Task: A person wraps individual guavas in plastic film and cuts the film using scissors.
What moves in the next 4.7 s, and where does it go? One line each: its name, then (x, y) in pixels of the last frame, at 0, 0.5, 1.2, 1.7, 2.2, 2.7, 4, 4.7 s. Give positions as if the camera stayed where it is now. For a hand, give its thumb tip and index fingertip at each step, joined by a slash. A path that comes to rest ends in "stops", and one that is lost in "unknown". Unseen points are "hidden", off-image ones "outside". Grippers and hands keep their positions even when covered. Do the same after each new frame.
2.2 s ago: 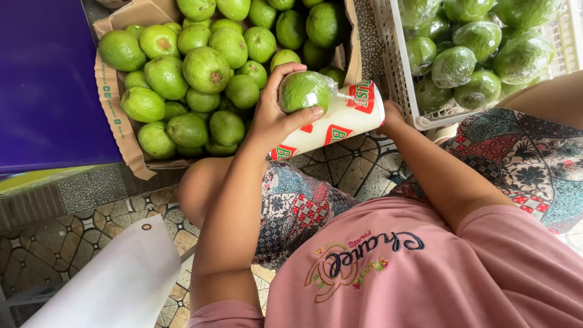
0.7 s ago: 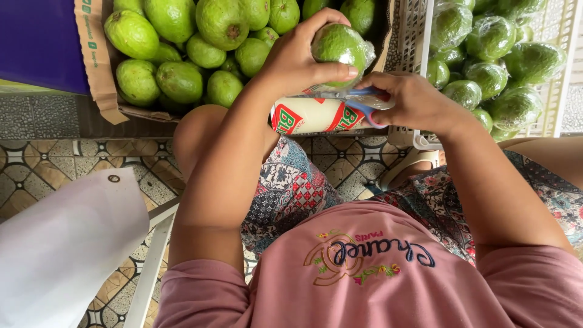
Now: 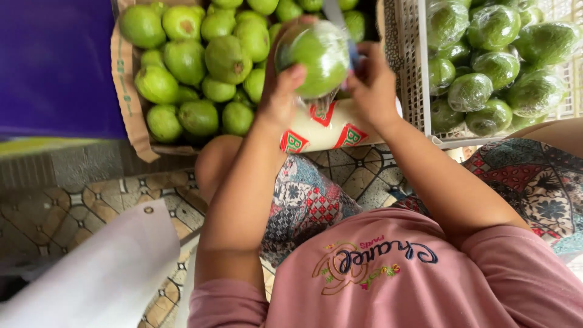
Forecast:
small round green guava: (312, 60) (341, 66) (341, 63) (339, 59) (333, 64) hidden hidden hidden
roll of plastic film with red logos: (335, 126) (335, 126) (335, 126) (335, 126) (335, 126) (332, 119) (338, 112) (346, 119)
scissors with blue and pink handles: (344, 36) (379, 72) hidden hidden (407, 60) stops
left hand: (304, 76)/(311, 21) (332, 38)/(344, 60) (339, 37)/(340, 50) (325, 41)/(343, 49) (309, 37)/(341, 47) (329, 147)/(335, 93) (351, 103)/(339, 97) (334, 101)/(327, 101)
right hand: (348, 78)/(353, 53) (378, 83)/(378, 66) (367, 46)/(369, 54) (389, 20)/(398, 22) (332, 96)/(338, 33) unknown

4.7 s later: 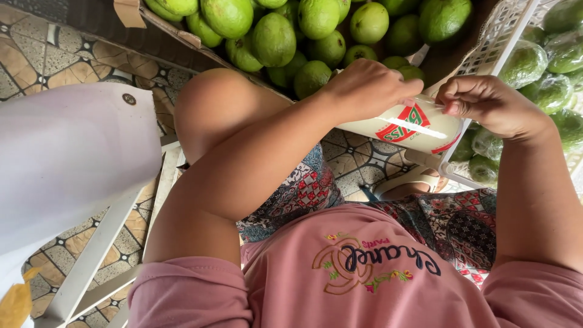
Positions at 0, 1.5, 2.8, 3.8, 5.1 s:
large yellow-green guava: hidden hidden (443, 119) (433, 107) (430, 94)
roll of plastic film with red logos: (399, 118) (400, 111) (411, 124) stops
left hand: (406, 94)/(399, 91) (424, 105)/(423, 109) (518, 95)/(512, 99) (474, 98)/(442, 84) (440, 107)/(440, 66)

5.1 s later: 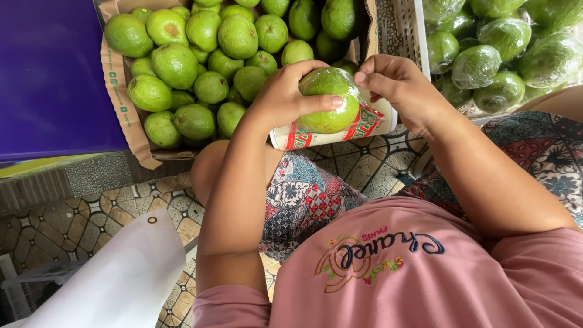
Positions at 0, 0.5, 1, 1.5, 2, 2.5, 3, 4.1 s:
large yellow-green guava: (328, 99) (328, 100) (327, 103) (324, 100) (310, 103) (310, 112) (311, 98) (336, 98)
left hand: (335, 108)/(327, 72) (335, 108)/(328, 73) (334, 110)/(329, 73) (330, 103)/(326, 74) (323, 100)/(323, 81) (303, 74)/(302, 49) (281, 100)/(278, 59) (297, 68)/(327, 100)
right hand: (359, 81)/(361, 82) (357, 76)/(356, 84) (397, 23)/(389, 39) (355, 63)/(353, 61) (309, 125)/(303, 99) (324, 138)/(298, 95) (329, 130)/(297, 73) (335, 74)/(323, 70)

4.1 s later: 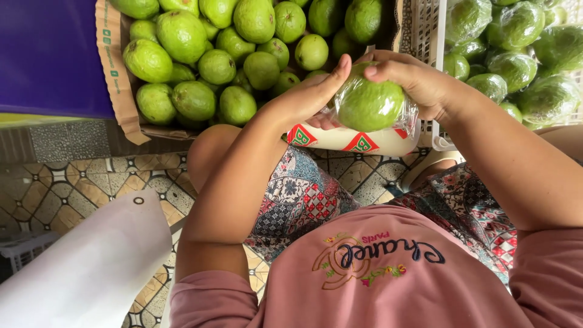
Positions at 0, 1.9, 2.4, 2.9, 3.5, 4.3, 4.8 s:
large yellow-green guava: (369, 98) (365, 104) (364, 103) (360, 94) (360, 94) (362, 78) (366, 80)
scissors with blue and pink handles: hidden hidden hidden (426, 86) (445, 130) (439, 144) (368, 125)
left hand: (347, 59)/(357, 99) (367, 145)/(370, 74) (366, 143)/(366, 71) (356, 132)/(360, 62) (359, 131)/(357, 60) (360, 114)/(361, 44) (362, 117)/(367, 44)
right hand: (375, 74)/(355, 69) (403, 101)/(402, 90) (394, 89)/(389, 82) (420, 108)/(411, 106) (419, 163)/(426, 139) (476, 179)/(446, 137) (399, 155)/(382, 119)

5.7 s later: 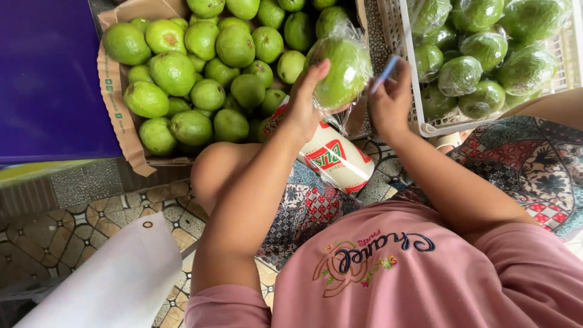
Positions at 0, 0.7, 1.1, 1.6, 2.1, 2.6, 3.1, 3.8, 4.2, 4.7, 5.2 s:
large yellow-green guava: (338, 71) (333, 73) (335, 81) (348, 76) (449, 4) (448, 39) (464, 23) stops
roll of plastic film with red logos: (321, 150) (321, 150) (321, 150) (321, 150) (319, 144) (321, 132) (313, 125) (322, 118) (325, 118) stops
scissors with blue and pink handles: (386, 73) (376, 111) (376, 111) (376, 111) (376, 111) hidden hidden hidden hidden hidden hidden
left hand: (320, 68)/(333, 62) (334, 57)/(321, 67) (335, 57)/(328, 64) (313, 60)/(342, 69) (324, 183)/(351, 124) (330, 153)/(323, 102) (337, 129)/(321, 109) (326, 102)/(319, 93) (336, 101)/(322, 102) (333, 108)/(316, 101) (334, 104)/(338, 104)
right hand: (370, 85)/(387, 61) (389, 71)/(394, 57) (328, 124)/(337, 50) (335, 110)/(371, 57) (426, 24)/outside (435, 48)/outside (354, 127)/(339, 110) (354, 85)/(359, 85) (364, 75)/(373, 76) (363, 70)/(372, 69) (337, 40)/(344, 30)

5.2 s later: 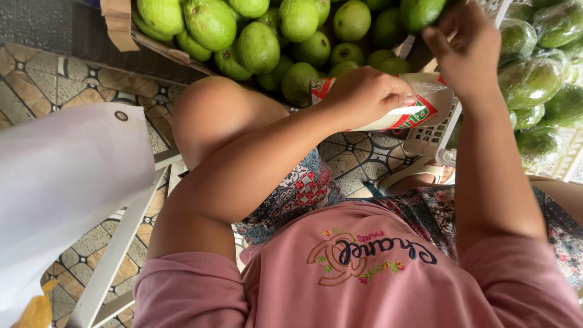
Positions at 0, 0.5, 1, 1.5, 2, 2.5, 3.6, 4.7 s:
large dark green guava: (423, 12) (405, 17) (432, 43) (401, 78) (405, 107) (399, 100) (394, 109) (400, 66)
roll of plastic film with red logos: (383, 103) (388, 114) (393, 109) (410, 120) (397, 131) stops
left hand: (408, 100)/(407, 102) (405, 103)/(408, 101) (420, 117)/(426, 110) (444, 112)/(452, 113) (454, 84)/(455, 81) (440, 70)/(429, 70) (433, 85)/(424, 88) (411, 50)/outside
right hand: (430, 32)/(446, 27) (393, 41)/outside (438, 43)/outside (412, 97)/(394, 68) (425, 87)/(405, 77) (460, 72)/(416, 79) (469, 90)/(480, 80) (390, 102)/(396, 43)

